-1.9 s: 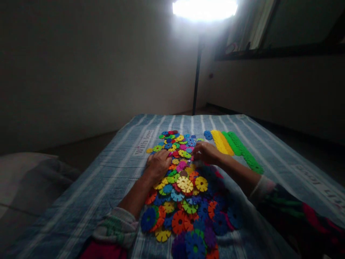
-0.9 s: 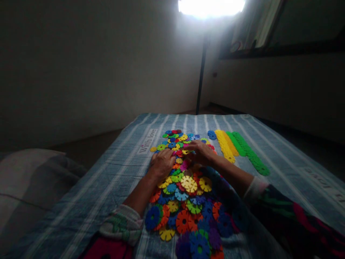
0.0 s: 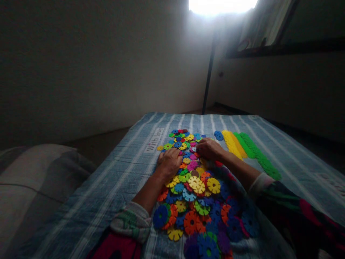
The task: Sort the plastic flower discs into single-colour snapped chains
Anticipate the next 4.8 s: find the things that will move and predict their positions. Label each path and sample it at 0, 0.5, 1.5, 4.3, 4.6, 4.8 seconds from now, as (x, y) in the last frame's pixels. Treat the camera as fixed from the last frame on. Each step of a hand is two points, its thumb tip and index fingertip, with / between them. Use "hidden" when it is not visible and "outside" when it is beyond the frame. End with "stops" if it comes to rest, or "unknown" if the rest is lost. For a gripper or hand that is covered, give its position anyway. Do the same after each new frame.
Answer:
right hand: (199, 150)/(198, 153) (195, 162)/(192, 161) (198, 162)/(201, 165) (196, 168)/(198, 168) (197, 163)/(196, 165) (208, 152)/(206, 155)

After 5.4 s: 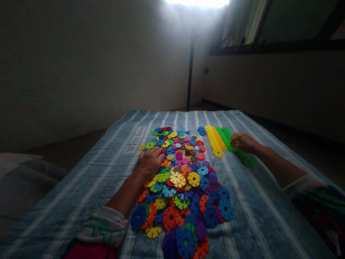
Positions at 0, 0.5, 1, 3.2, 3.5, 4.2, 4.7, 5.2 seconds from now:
green flower disc: hidden hidden hidden (182, 152) (198, 142) (234, 146) (232, 144) (231, 150)
right hand: (232, 145)/(232, 148) (233, 146)/(232, 147) (201, 152)/(201, 154) (186, 152)/(186, 153) (200, 141)/(198, 143) (233, 146)/(232, 148) (230, 144)/(227, 145) (179, 164)/(178, 164)

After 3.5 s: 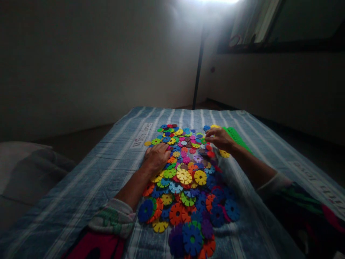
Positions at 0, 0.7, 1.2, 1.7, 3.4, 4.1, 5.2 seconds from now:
green flower disc: (205, 140) (241, 146) (239, 144) (238, 150) stops
pale yellow flower disc: (184, 176) (184, 176) (184, 176) (184, 176) hidden hidden (187, 156)
right hand: (206, 139)/(205, 141) (239, 146)/(238, 148) (236, 144)/(233, 145) (186, 161)/(184, 160) unknown

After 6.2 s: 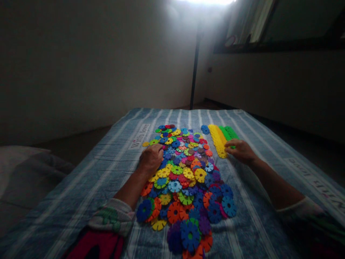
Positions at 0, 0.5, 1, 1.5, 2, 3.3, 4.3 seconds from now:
right hand: (226, 149)/(223, 149) (218, 154)/(218, 148) (214, 155)/(215, 148) (209, 155)/(212, 150) (207, 153)/(211, 146) (215, 142)/(217, 141) (221, 168)/(222, 167)

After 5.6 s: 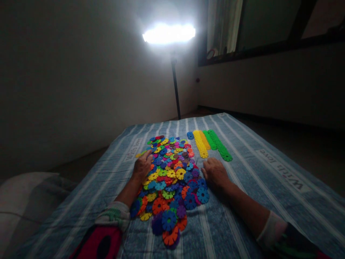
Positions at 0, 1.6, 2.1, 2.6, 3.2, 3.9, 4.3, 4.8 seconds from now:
left hand: (151, 155)/(154, 152) (165, 168)/(167, 164) (185, 160)/(184, 159) (174, 170)/(177, 169) (158, 159)/(165, 155) (159, 157)/(161, 157) (176, 165)/(175, 166) (162, 171)/(165, 169)

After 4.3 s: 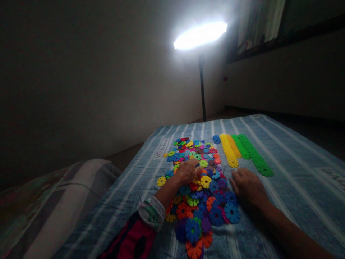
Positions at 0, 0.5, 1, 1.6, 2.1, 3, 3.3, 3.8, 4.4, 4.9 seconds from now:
yellow flower disc: (206, 182) (206, 182) (206, 182) (206, 182) (206, 182) (207, 162) (204, 156) hidden hidden hidden
left hand: (201, 167)/(200, 168) (187, 171)/(190, 170) (196, 168)/(197, 166) (203, 167)/(202, 164) (211, 176)/(210, 166) (207, 167)/(206, 163) (202, 160)/(201, 161) (188, 151)/(190, 151) (189, 160)/(193, 159) (195, 166)/(199, 163)
right hand: (232, 179)/(234, 181) (232, 179)/(235, 181) (233, 177)/(236, 176) (235, 172)/(238, 170) (236, 168)/(243, 180) (236, 171)/(237, 170) (236, 175)/(237, 174) (234, 178)/(236, 178) (234, 180)/(237, 181) (235, 181)/(237, 182)

